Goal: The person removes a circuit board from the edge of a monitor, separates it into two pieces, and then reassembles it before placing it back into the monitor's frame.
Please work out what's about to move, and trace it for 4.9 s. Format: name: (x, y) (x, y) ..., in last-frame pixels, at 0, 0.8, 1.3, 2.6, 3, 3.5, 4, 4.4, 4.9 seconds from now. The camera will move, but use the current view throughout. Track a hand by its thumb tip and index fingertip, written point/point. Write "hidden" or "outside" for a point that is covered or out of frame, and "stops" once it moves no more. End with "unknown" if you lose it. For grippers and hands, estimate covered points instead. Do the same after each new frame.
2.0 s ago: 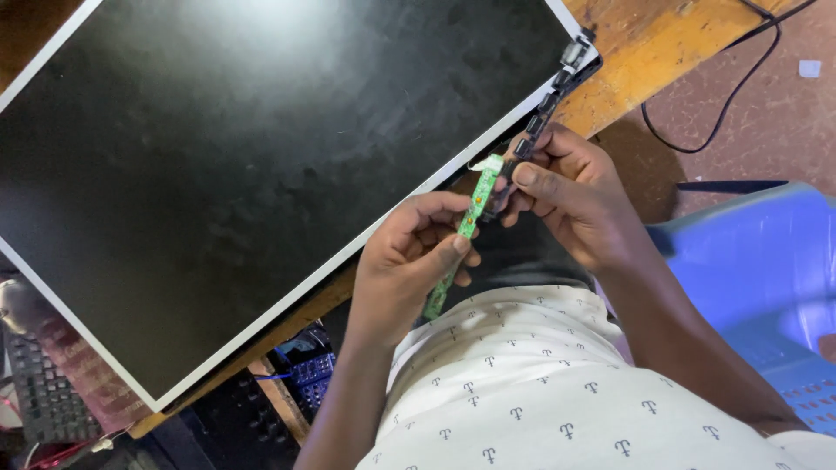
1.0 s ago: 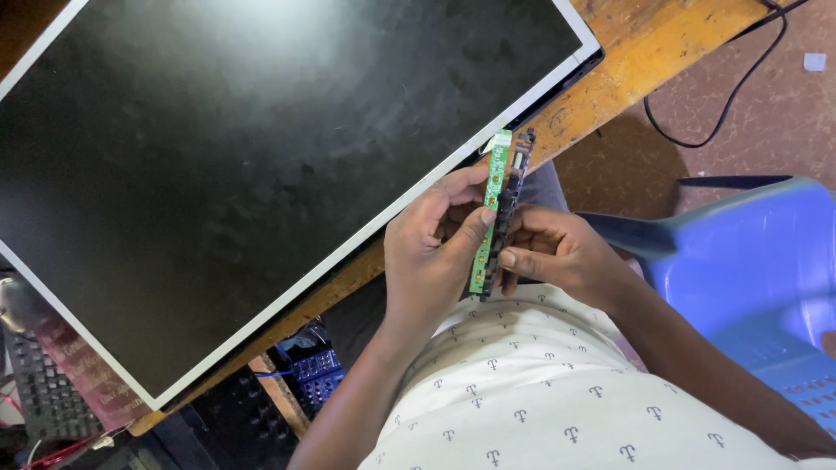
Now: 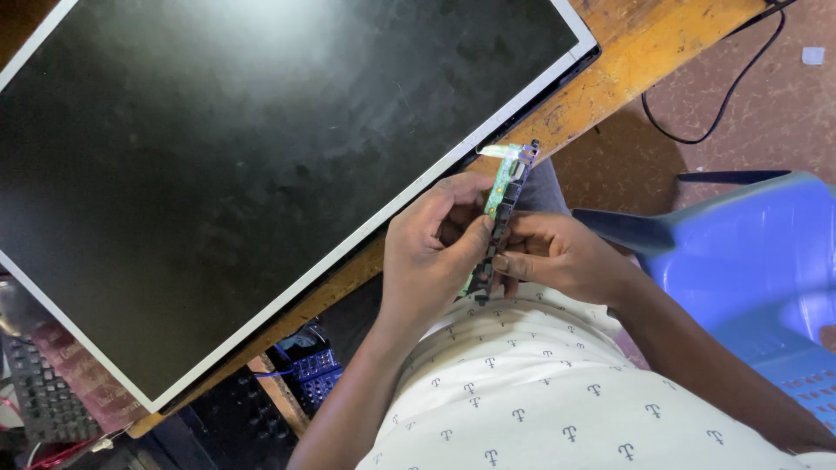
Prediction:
narrow green circuit board: (489, 214) (486, 221) (484, 231) stops
black plastic button strip: (503, 221) (492, 234) (492, 240) stops
left hand: (491, 217)/(490, 180) (503, 215)/(496, 191) (503, 211)/(501, 188) (486, 208)/(492, 181) (481, 204)/(485, 175) (482, 204)/(490, 176) (485, 209)/(494, 175) (482, 209)/(493, 172) (475, 211)/(487, 177)
right hand: (494, 262)/(482, 261) (526, 166)/(516, 164) (531, 171)/(522, 176) (521, 180)/(519, 182) (521, 183)/(518, 186) (521, 179)/(518, 182) (516, 179)/(515, 179) (520, 173)/(513, 173) (524, 172)/(515, 171)

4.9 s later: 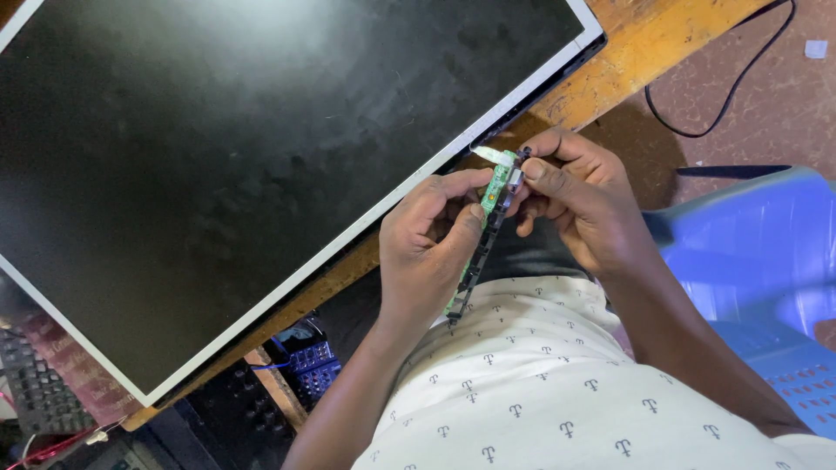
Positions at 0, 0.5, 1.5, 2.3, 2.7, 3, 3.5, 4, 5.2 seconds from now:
narrow green circuit board: (481, 228) (486, 228) (487, 228) (471, 227) (374, 220) (380, 194) (379, 189) (375, 180) (386, 183)
black plastic button strip: (489, 236) (500, 239) (498, 235) (553, 214) (478, 156) (375, 145) (376, 157) (436, 221) (438, 204)
left hand: (477, 205)/(490, 170) (485, 204)/(489, 167) (489, 204)/(490, 166) (479, 257)/(477, 188) (343, 239)/(308, 200) (348, 197)/(333, 180) (357, 193)/(327, 145) (339, 192)/(336, 167) (352, 208)/(348, 189)
right hand: (527, 165)/(518, 163) (530, 166)/(520, 164) (530, 163)/(521, 162) (564, 149)/(554, 147) (483, 138)/(458, 127) (386, 148)/(343, 125) (379, 166)/(370, 133) (415, 203)/(412, 100) (420, 202)/(395, 193)

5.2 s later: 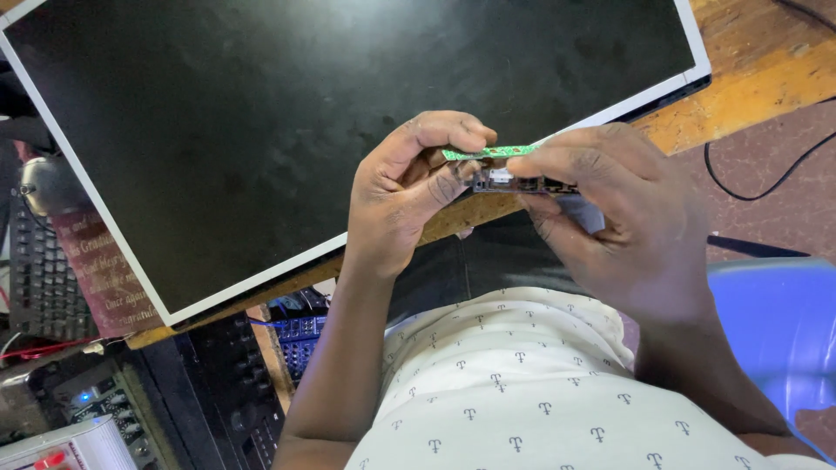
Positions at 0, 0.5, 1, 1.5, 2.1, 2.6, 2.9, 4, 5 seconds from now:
left hand: (471, 168)/(476, 148) (454, 165)/(486, 149) (445, 157)/(480, 143) stops
right hand: (528, 181)/(516, 164) (513, 170)/(516, 173) (519, 183)/(530, 165) (533, 181)/(528, 173) (531, 187)/(545, 156) (512, 175)/(511, 190) (506, 179)/(511, 185) (505, 174)/(507, 185) (553, 179)/(545, 158)

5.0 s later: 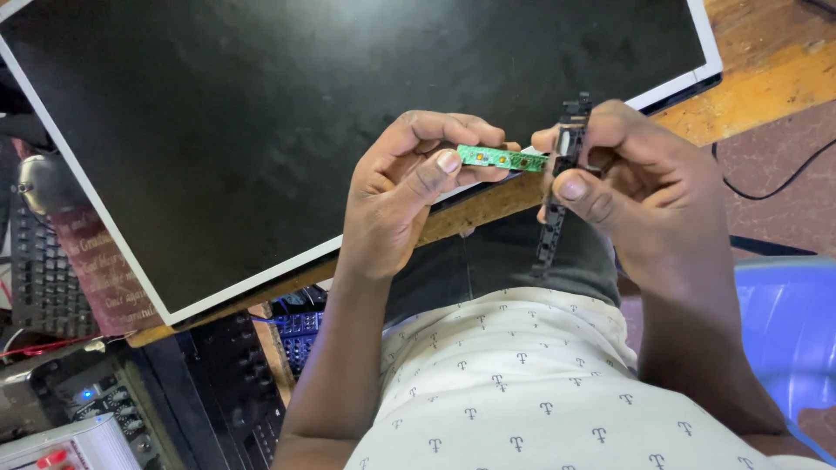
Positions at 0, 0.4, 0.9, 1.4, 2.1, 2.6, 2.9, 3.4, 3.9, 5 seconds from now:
narrow green circuit board: (526, 162) (519, 161) (505, 155) (498, 154) (503, 157) (507, 159) (500, 158) (505, 160) (506, 161) (499, 161)
black plastic button strip: (559, 189) (558, 140) (537, 141) (534, 142) (534, 141) (533, 137) (532, 138) (531, 136) (532, 139) (534, 144)
left hand: (455, 156)/(471, 143) (447, 151)/(467, 138) (442, 146)/(449, 135) (441, 147)/(452, 137) (445, 149)/(455, 141) (445, 151)/(455, 140) (444, 150)/(453, 136) (444, 151)/(453, 127) (445, 149)/(456, 109) (454, 159)/(466, 114)
right hand: (559, 179)/(550, 156) (536, 145)/(516, 117) (509, 139)/(495, 116) (503, 141)/(489, 117) (505, 139)/(489, 114) (500, 133)/(487, 111) (496, 138)/(483, 117) (498, 139)/(489, 116) (500, 138)/(493, 119) (507, 145)/(486, 128)

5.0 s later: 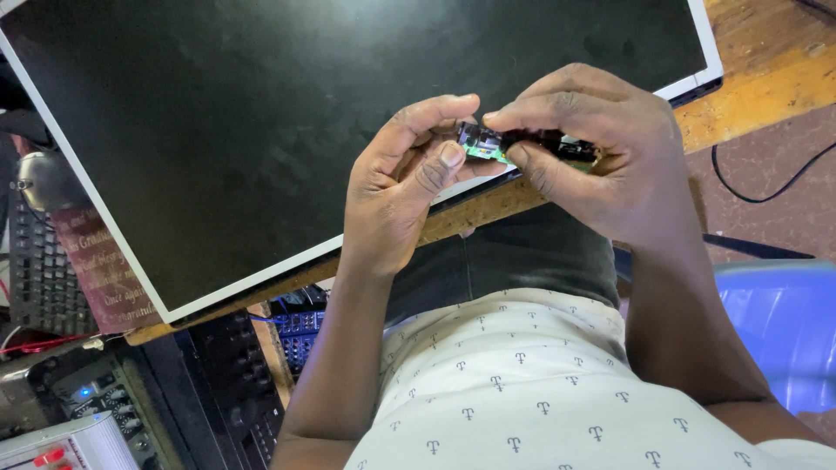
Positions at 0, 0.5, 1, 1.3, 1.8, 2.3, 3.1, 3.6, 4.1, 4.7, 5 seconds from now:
narrow green circuit board: (503, 157) (502, 155) (499, 152) (498, 152) (503, 152) (528, 148) (521, 122) (527, 122) (523, 126) stops
black plastic button strip: (538, 140) (537, 137) (534, 139) (532, 137) (528, 133) (532, 138) (520, 137) (526, 137) (523, 138) (516, 125) (521, 120)
left hand: (458, 154)/(471, 109) (456, 150)/(469, 110) (459, 151)/(466, 111) (461, 151)/(451, 112) (461, 148)/(456, 100) (458, 142)/(456, 131) (462, 147)/(457, 115) (460, 146)/(458, 113) (460, 144)/(462, 113) (446, 132)/(447, 114) (440, 132)/(439, 119)
right hand: (511, 141)/(491, 124) (509, 140)/(492, 120) (502, 137)/(489, 117) (499, 138)/(489, 118) (501, 129)/(487, 114) (501, 164)/(491, 112) (523, 118)/(523, 99) (532, 107)/(521, 112) (530, 113)/(510, 114) (562, 125)/(570, 95) (600, 130)/(605, 113)

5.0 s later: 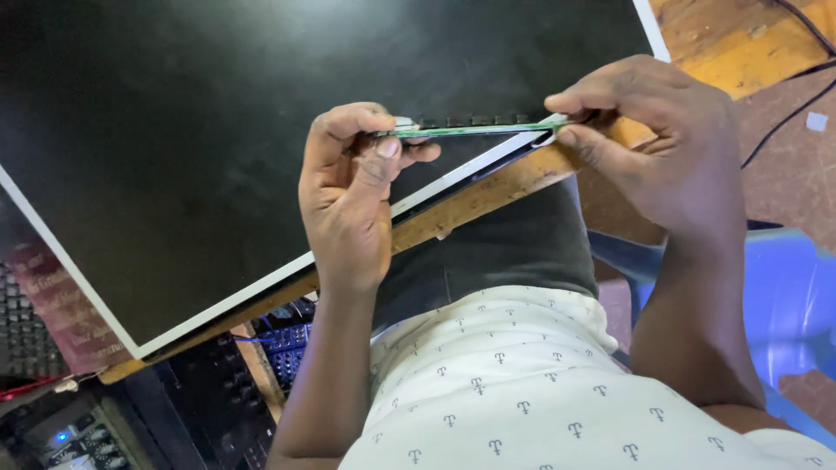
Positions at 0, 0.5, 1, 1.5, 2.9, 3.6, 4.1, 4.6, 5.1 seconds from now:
narrow green circuit board: (477, 129) (475, 136) (495, 150) (483, 155) (506, 202) (515, 203) (506, 205) stops
black plastic button strip: (473, 121) (473, 128) (494, 143) (481, 150) (507, 194) (510, 190) (503, 196) (501, 199) (503, 204)
left hand: (392, 141)/(388, 128) (383, 147)/(375, 133) (417, 158)/(405, 147) (407, 167)/(398, 145) (476, 240)/(490, 192) (478, 242)/(492, 198) (472, 238)/(489, 201) (470, 244)/(494, 194) (466, 246)/(494, 197)
right hand: (553, 124)/(556, 108) (560, 145)/(563, 113) (570, 164)/(598, 119) (556, 165)/(572, 127) (564, 161)/(582, 126) (565, 159)/(590, 120) (559, 162)/(581, 126) (554, 167)/(565, 131) (564, 150)/(549, 143)

